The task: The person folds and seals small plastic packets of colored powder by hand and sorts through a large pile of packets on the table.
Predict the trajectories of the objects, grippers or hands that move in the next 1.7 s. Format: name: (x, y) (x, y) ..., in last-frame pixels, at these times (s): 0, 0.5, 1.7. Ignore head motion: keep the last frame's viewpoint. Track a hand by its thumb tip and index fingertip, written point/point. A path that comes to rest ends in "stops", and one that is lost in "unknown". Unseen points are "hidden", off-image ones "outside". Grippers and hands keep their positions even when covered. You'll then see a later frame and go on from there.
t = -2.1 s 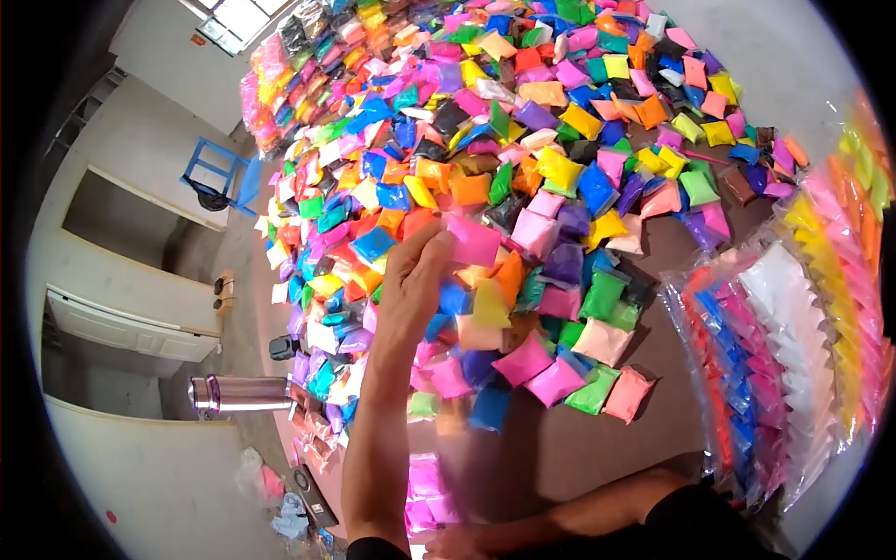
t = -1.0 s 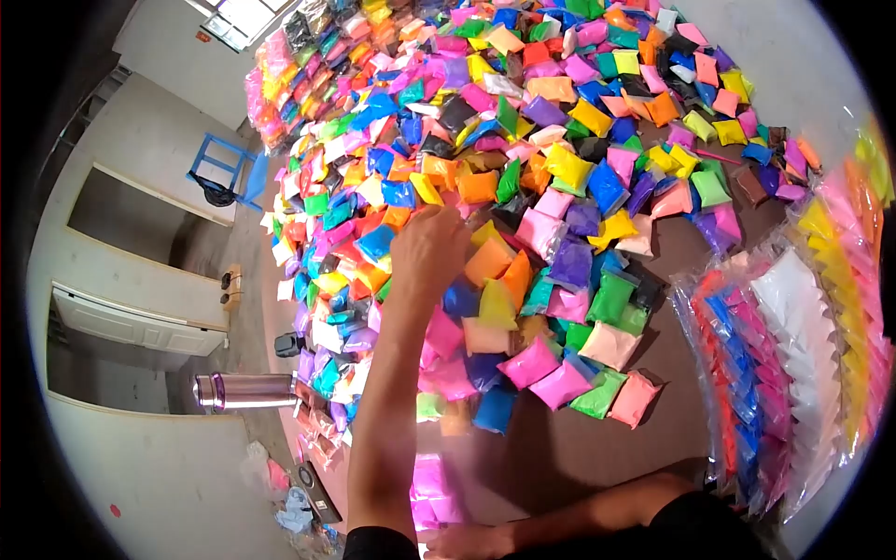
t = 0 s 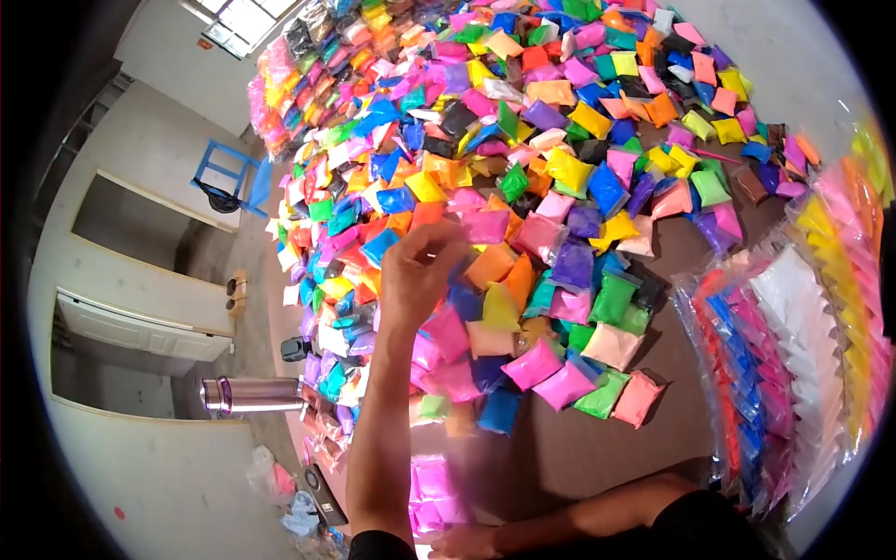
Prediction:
pink powder packet: hidden (474, 206) (383, 308)
left hand: (461, 246)/(461, 233) (463, 209)/(465, 198) (378, 303)/(372, 295)
right hand: outside/(412, 542) (431, 554)/(420, 543) outside

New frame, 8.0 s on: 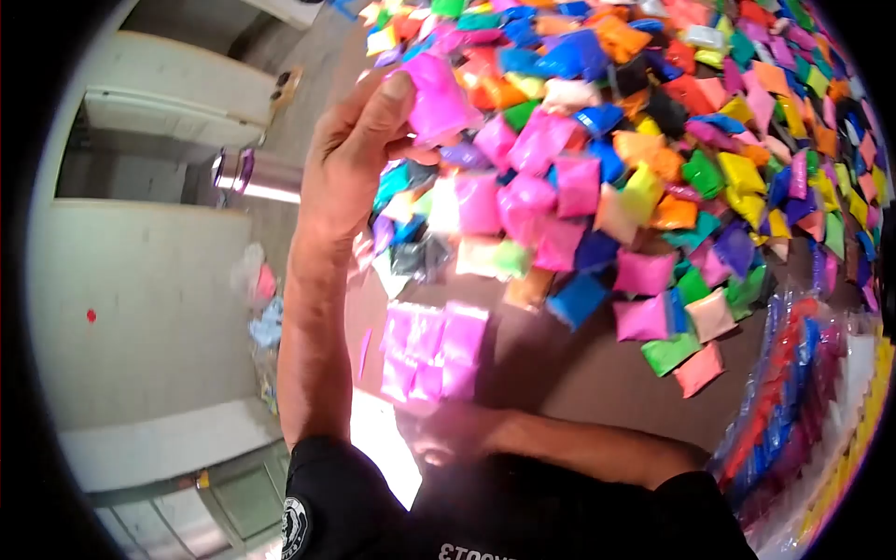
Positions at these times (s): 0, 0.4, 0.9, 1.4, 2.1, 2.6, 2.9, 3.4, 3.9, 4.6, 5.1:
pink powder packet: (437, 98) (320, 379) (398, 460) (415, 472) (404, 491) (406, 495) (412, 483) (422, 475) (414, 477) (418, 479) (422, 484)
left hand: (395, 76)/(432, 86) (290, 382)/(318, 354) (394, 468)/(379, 457) (402, 496)/(388, 470) (406, 495)/(408, 487) (397, 490)/(402, 487) (405, 485)/(410, 475) (418, 479)/(425, 472) (414, 483)/(423, 477) (411, 482)/(416, 476) (409, 480)/(415, 476)
right hand: (435, 454)/(438, 447) (434, 461)/(439, 455) (410, 463)/(417, 476) (419, 482)/(418, 479) (404, 496)/(404, 488) (405, 494)/(405, 487) (412, 480)/(411, 475) (422, 473)/(420, 467) stops

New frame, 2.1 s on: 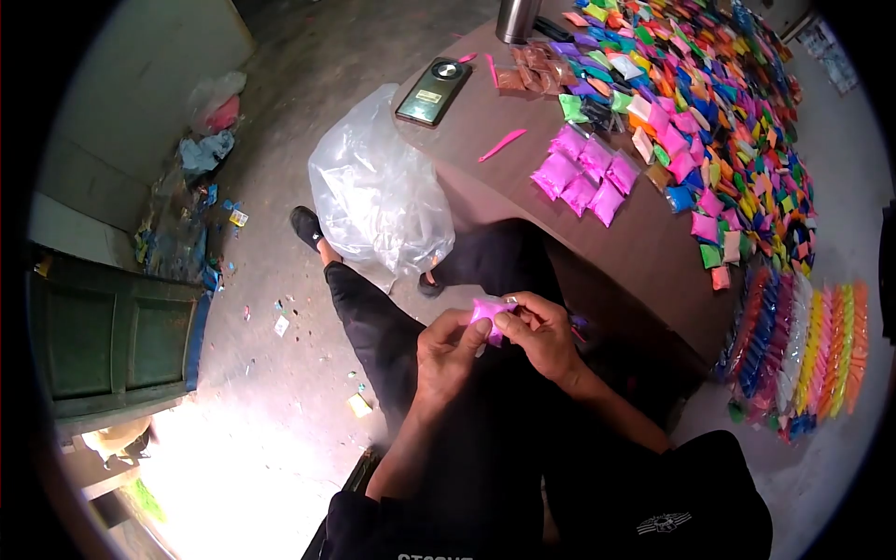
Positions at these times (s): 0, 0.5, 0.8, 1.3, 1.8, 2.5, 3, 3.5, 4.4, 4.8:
pink powder packet: (489, 318) (479, 330) (482, 318) (487, 314) (478, 315) (479, 321) (480, 330) (474, 323) (469, 315) (475, 313)
right hand: (501, 317)/(497, 309) (483, 325)/(480, 317) (489, 310)/(485, 306) (496, 308)/(488, 303) (491, 309)/(481, 301) (486, 314)/(479, 307) (483, 318)/(476, 311) (482, 318)/(475, 310) (478, 315)/(472, 302) (483, 314)/(475, 302)

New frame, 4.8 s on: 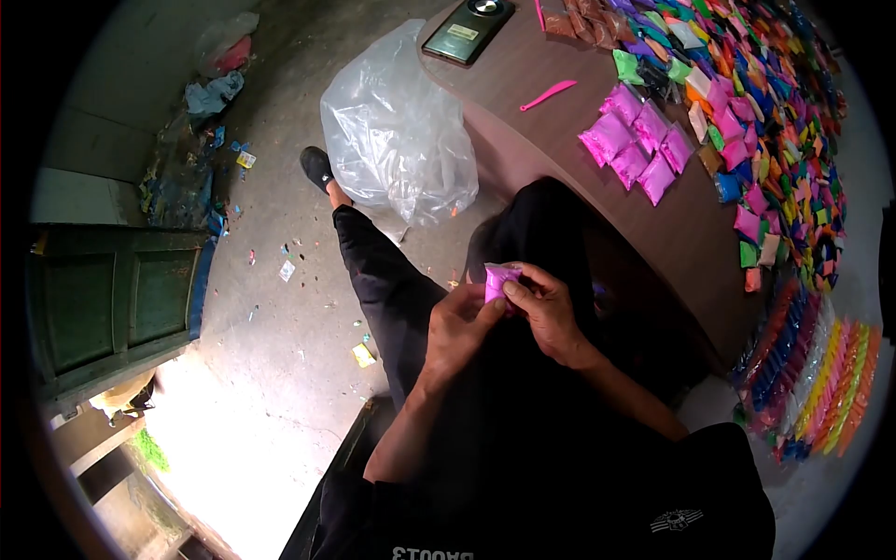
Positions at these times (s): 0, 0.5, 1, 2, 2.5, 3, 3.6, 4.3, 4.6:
pink powder packet: (500, 284) (494, 298) (496, 300) (490, 300) (490, 290) (492, 287) (496, 292) (499, 300) (496, 305)
right hand: (508, 287)/(501, 272) (499, 298)/(493, 280) (500, 297)/(493, 286) (500, 292)/(493, 284) (498, 291)/(490, 289) (499, 290)/(493, 284) (503, 290)/(495, 280) (504, 292)/(496, 287) (498, 297)/(492, 287)

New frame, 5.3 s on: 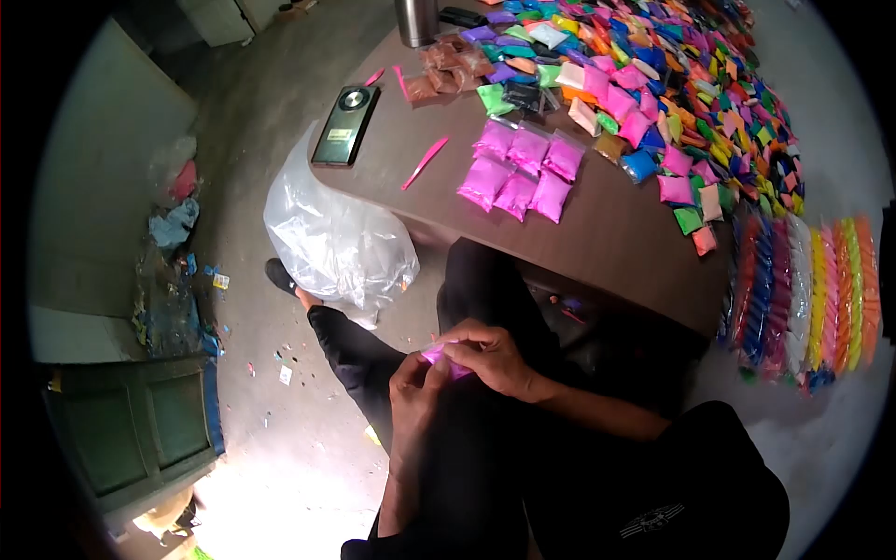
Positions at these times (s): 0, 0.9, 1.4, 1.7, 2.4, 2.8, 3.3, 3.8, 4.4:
pink powder packet: (448, 361) (649, 261) (640, 254) (643, 256) (521, 325) (478, 327) (456, 344) stops
left hand: (443, 358)/(445, 356) (584, 248)/(586, 210) (579, 234)/(582, 199) (590, 274)/(591, 243) (517, 316)/(517, 314) (463, 322)/(464, 321) (449, 345)/(449, 340) (442, 350)/(443, 346) (448, 354)/(443, 351)
right hand: (448, 351)/(441, 343) (656, 258)/(658, 248) (649, 248)/(652, 240) (655, 251)/(655, 242) (532, 317)/(527, 307) (479, 348)/(474, 314) (464, 355)/(457, 337) (459, 364)/(457, 350) (463, 361)/(457, 345)

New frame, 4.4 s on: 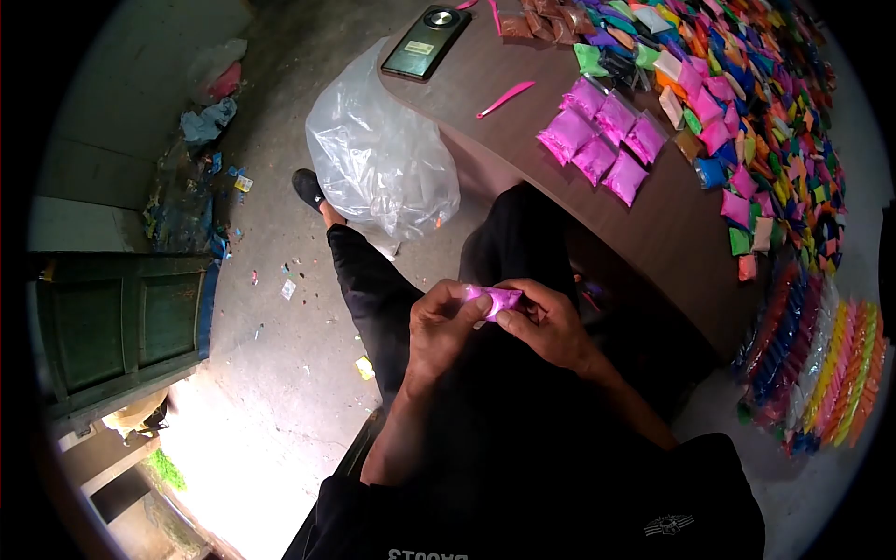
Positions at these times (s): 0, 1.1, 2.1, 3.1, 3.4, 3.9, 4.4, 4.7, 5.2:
pink powder packet: (494, 301) (495, 305) (499, 293) (495, 310) (490, 320) (481, 337) (488, 339) (483, 317) (488, 310)
left hand: (487, 303)/(481, 298) (481, 302)/(480, 296) (481, 302)/(480, 300) (487, 310)/(486, 306) (484, 320)/(485, 315) (465, 324)/(469, 323) (474, 331)/(477, 328) (483, 318)/(481, 309) (490, 320)/(487, 308)
right hand: (501, 315)/(497, 296) (503, 312)/(499, 298) (512, 299)/(505, 287) (503, 314)/(499, 300) (499, 322)/(495, 312) (488, 335)/(483, 325) (483, 318)/(478, 316) (486, 295)/(482, 294) (494, 297)/(491, 298)

